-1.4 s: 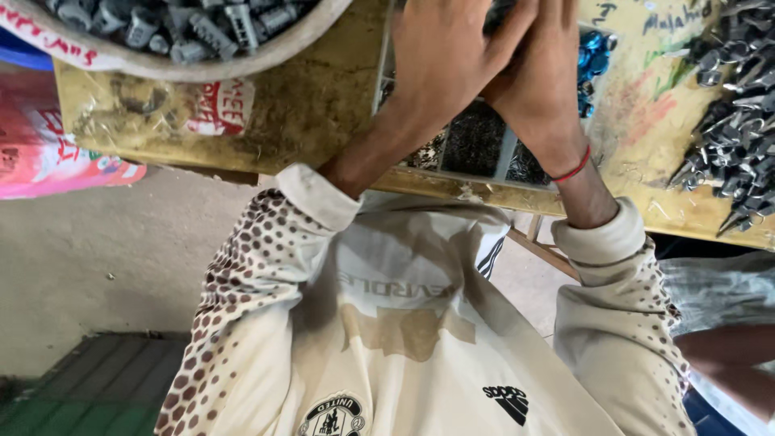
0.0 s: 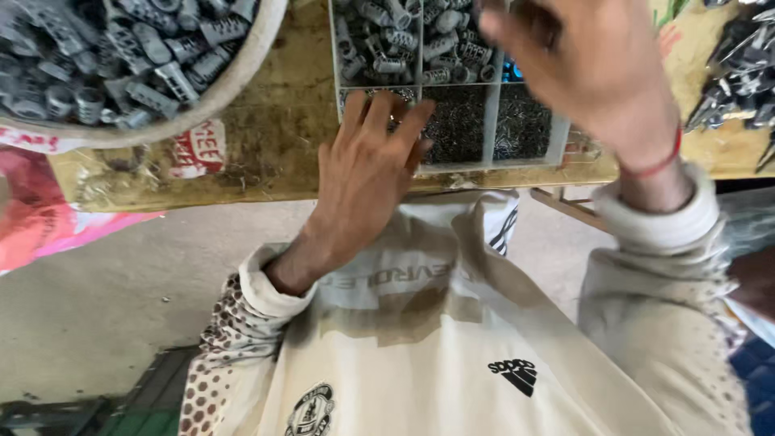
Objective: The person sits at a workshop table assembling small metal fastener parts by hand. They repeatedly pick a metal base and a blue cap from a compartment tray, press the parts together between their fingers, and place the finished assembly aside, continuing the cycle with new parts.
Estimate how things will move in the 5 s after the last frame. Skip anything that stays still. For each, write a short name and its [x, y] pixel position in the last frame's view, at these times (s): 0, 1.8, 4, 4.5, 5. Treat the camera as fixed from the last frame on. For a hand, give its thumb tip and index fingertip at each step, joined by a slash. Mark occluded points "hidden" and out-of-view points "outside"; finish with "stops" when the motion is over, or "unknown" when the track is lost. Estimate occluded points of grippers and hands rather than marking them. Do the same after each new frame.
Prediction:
left hand: [414, 136]/[421, 101] [368, 53]/outside unknown

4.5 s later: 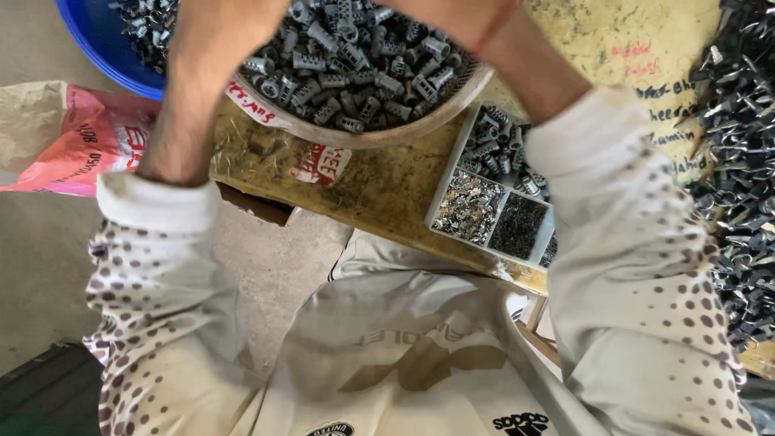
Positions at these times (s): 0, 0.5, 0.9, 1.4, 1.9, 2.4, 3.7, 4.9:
handful of grey lock cylinders: hidden hidden outside outside [536, 48] [535, 149] [531, 170] [531, 170]

